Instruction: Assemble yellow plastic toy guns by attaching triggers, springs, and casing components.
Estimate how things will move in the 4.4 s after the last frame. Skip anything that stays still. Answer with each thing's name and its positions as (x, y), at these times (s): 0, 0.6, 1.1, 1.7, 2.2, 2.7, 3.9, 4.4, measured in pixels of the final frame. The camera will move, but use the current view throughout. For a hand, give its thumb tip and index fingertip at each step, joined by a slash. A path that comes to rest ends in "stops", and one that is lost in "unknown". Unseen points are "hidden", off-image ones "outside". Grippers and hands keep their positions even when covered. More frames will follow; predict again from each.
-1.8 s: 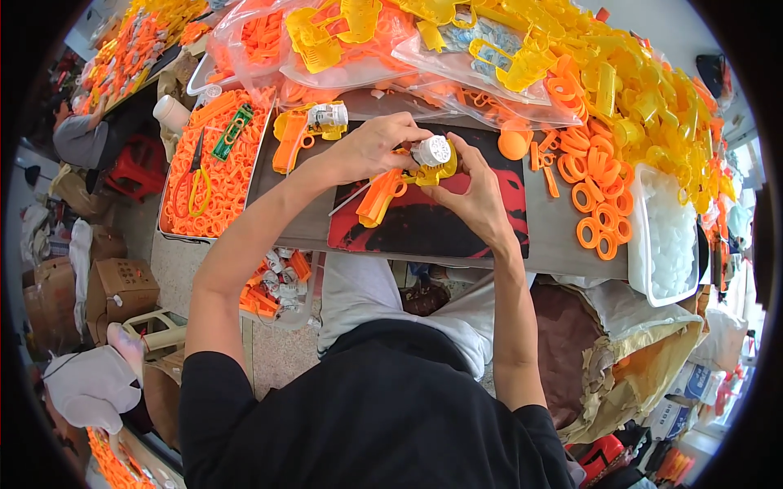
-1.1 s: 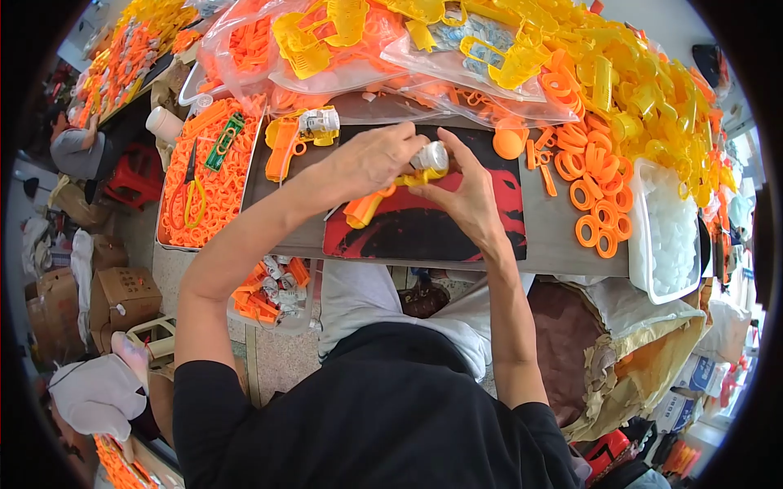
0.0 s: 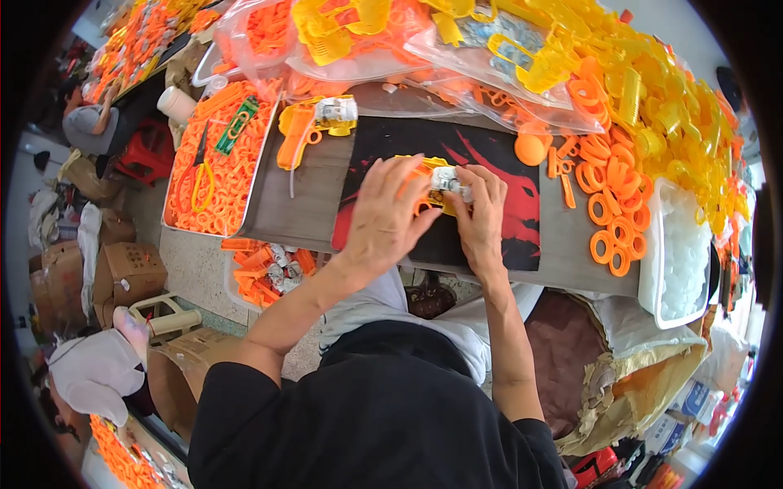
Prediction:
partly assembled yellow and orange toy gun: (426, 183) (319, 150) (317, 156) (319, 155) (311, 163) stops
yellow toy gun casing half: hidden hidden hidden hidden outside (519, 99) (407, 170) (406, 169)
white motor unit with tube: hidden hidden hidden hidden hidden hidden (284, 236) (232, 261)
left hand: (433, 215)/(431, 184) (320, 172)/(310, 138) (313, 178)/(296, 144) (326, 183)/(300, 155) (436, 38)/(440, 27) (462, 111)/(465, 105) (290, 238)/(277, 237) (222, 259)/(227, 246)
right hand: (451, 196)/(460, 172) (463, 200)/(462, 186) (545, 122)/(547, 112) (549, 200)/(544, 191) (535, 200)/(533, 192) (536, 195)/(534, 188) (445, 184)/(453, 155) (453, 180)/(453, 159)

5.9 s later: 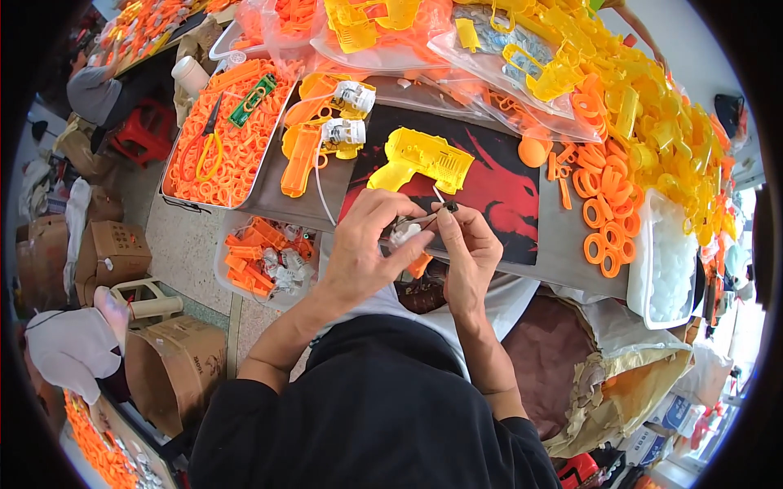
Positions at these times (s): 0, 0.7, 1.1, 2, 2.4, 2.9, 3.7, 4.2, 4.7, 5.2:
yellow toy gun casing half: (420, 159) (420, 159) (434, 159) (449, 141) (463, 143) (442, 136) (469, 136) stops
white motor unit with tube: (404, 232) (480, 240) (602, 302) hidden hidden hidden (488, 162) (473, 178) (480, 187) (470, 187)
orange battery grip: (416, 262) (443, 252) (547, 271) (538, 215) (538, 215) (538, 215) (526, 202) (542, 188) (510, 145) (447, 162)
left hand: (414, 240)/(418, 211) (393, 294)/(401, 272) (408, 149)/(410, 127) (427, 156)/(435, 133) (441, 157)/(450, 134) (438, 157)/(433, 145) (481, 165)/(482, 145) (454, 177)/(461, 161) (431, 149)/(438, 138) (450, 176)/(446, 144)
right hand: (443, 215)/(433, 209) (523, 216)/(509, 214) (591, 269)/(585, 273) (462, 175)/(469, 173) (466, 174)/(474, 175) (457, 166)/(470, 161) (525, 220)/(538, 209) (545, 201)/(550, 189) (485, 188)/(477, 168) (466, 208)/(483, 181)

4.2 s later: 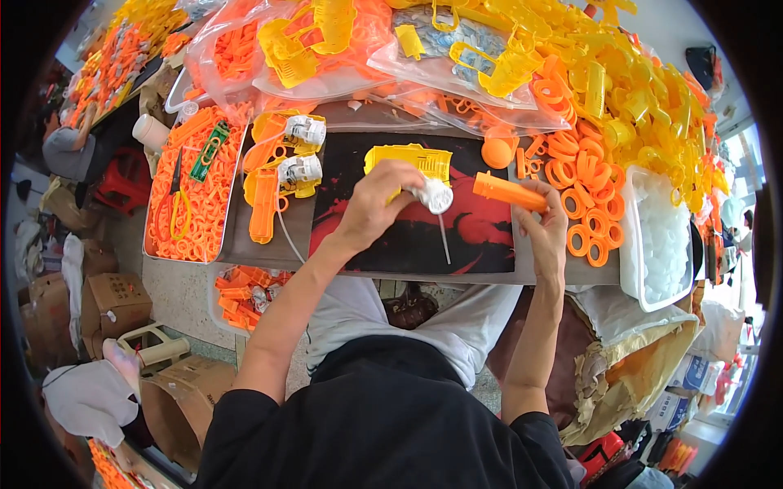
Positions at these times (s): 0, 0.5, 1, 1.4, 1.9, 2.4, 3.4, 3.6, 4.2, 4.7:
yellow toy gun casing half: (406, 163) (406, 163) (406, 163) (416, 176) (409, 165) (400, 166) (415, 181) (411, 183) (440, 204) (430, 188)
white motor unit with tube: (434, 194) (440, 206) (434, 203) (454, 194) (442, 184) (439, 178) (453, 199) (455, 199) (438, 179) (414, 171)
orange battery grip: (509, 192) (461, 160) (402, 184) (393, 190) (401, 184) (400, 184) (397, 187) (396, 188) (372, 227) (370, 220)
left hand: (416, 196)/(418, 179) (383, 176)/(392, 160) (411, 196)/(403, 163) (392, 211)/(391, 176) (399, 205)/(393, 173) (404, 201)/(389, 173) (402, 201)/(392, 173) (398, 204)/(387, 174) (433, 193)/(445, 161) (413, 185)/(422, 154)
right hand: (516, 203)/(520, 188) (446, 205)/(433, 187) (434, 224)/(446, 195) (468, 187)/(471, 188) (434, 176)/(438, 173) (433, 175)/(432, 162) (457, 198)/(463, 171) (461, 220)/(471, 190) (453, 204)/(462, 184) (422, 198)/(426, 191)

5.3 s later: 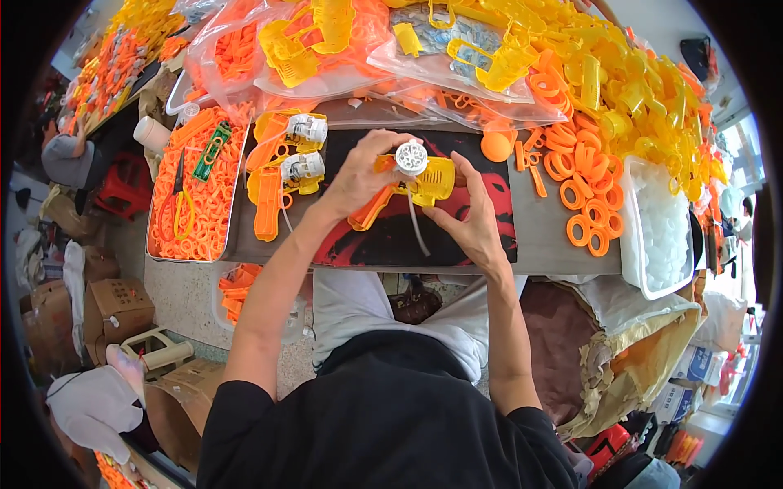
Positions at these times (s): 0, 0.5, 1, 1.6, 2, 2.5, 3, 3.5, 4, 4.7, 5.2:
yellow toy gun casing half: (428, 178) (426, 178) (423, 176) (418, 185) (416, 180) (421, 182) (419, 178) (421, 181) (423, 180) (411, 175) (407, 172)
white motor unit with tube: (411, 159) (429, 161) (430, 161) (436, 178) (433, 175) (438, 174) (436, 175) (437, 175) (441, 175) (422, 174) (420, 174)
orange battery grip: (372, 207) (375, 203) (368, 205) (380, 219) (389, 196) (401, 205) (403, 207) (402, 201) (399, 208) hidden hidden
small orange ring trigger: hidden hidden hidden (532, 161) (533, 153) (455, 223) (412, 201) hidden hidden hidden hidden
left hand: (409, 176)/(415, 143) (411, 176)/(435, 147) (415, 174)/(430, 145) (421, 180)/(428, 159) (397, 179)/(402, 159) (408, 180)/(409, 156) (404, 178)/(407, 156) (416, 188)/(409, 159) (416, 188)/(405, 162) (412, 183)/(408, 174) (407, 188)/(418, 171)
right hand: (427, 212)/(452, 154) (427, 202)/(451, 146) (419, 196)/(447, 144) (535, 159)/(538, 155) (534, 162)/(535, 155) (452, 236)/(455, 228) (419, 217)/(417, 199) (421, 230)/(413, 206) (420, 232)/(410, 208) (429, 190)/(428, 162) (428, 192)/(427, 163)

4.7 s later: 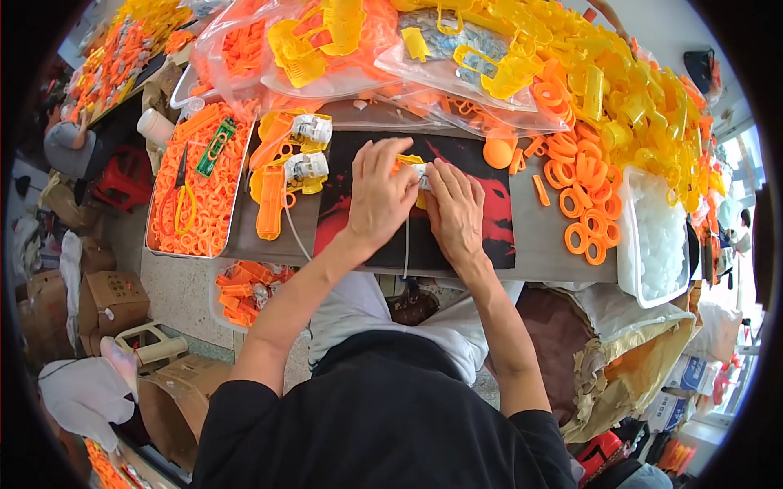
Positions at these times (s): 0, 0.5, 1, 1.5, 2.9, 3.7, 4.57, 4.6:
yellow toy gun casing half: (414, 177) (410, 175) (398, 168) (389, 133) (375, 121) (369, 114) stops
white motor unit with tube: (425, 177) (423, 177) (420, 175) (413, 135) (404, 120) (396, 113) stops
small orange ring trigger: hidden hidden (402, 201) hidden hidden (367, 128) stops
yellow toy gun casing half: hidden hidden hidden hidden outside (414, 179) (387, 183) (382, 187)
left hand: (415, 186)/(411, 177) (409, 191)/(421, 174) (404, 201)/(411, 184) (387, 162)/(403, 140) (398, 154)/(390, 120) (350, 292)/(355, 289) (282, 284)/(278, 278) (278, 284)/(273, 279)
right hand: (430, 194)/(431, 166) (430, 195)/(430, 166) (429, 195)/(431, 164) (449, 187)/(457, 158) outside (436, 199)/(442, 177) (431, 200)/(429, 183) (421, 207)/(417, 190)

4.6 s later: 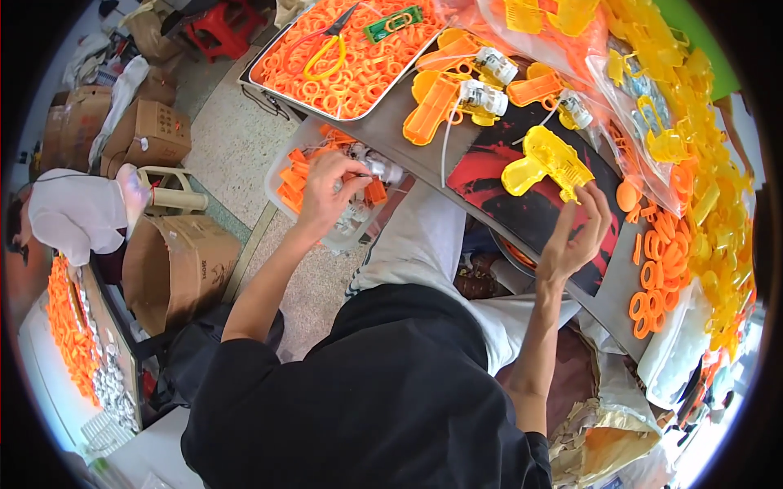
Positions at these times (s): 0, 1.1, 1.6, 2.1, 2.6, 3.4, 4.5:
yellow toy gun casing half: (548, 161) (543, 165) (560, 162) (582, 174) (551, 156) (555, 152) (563, 157)
white motor unit with tube: (380, 170) (683, 259) (628, 209) (628, 209) (628, 209) (628, 209) (629, 183)
orange battery grip: (374, 189) (682, 288) (664, 249) (664, 249) (664, 249) (655, 224) (596, 154)
left hand: (373, 188)/(372, 180) (528, 146)/(533, 123) (551, 161)/(562, 142) (566, 167)/(583, 157) (545, 156)/(557, 131) (555, 165)/(548, 158) (552, 166)/(542, 131)
right hand: (569, 200)/(578, 184) (660, 227)/(652, 218) (569, 190)/(572, 187) (572, 196)/(577, 198) (556, 182)/(560, 183) (598, 232)/(613, 223) (577, 189)/(595, 169)

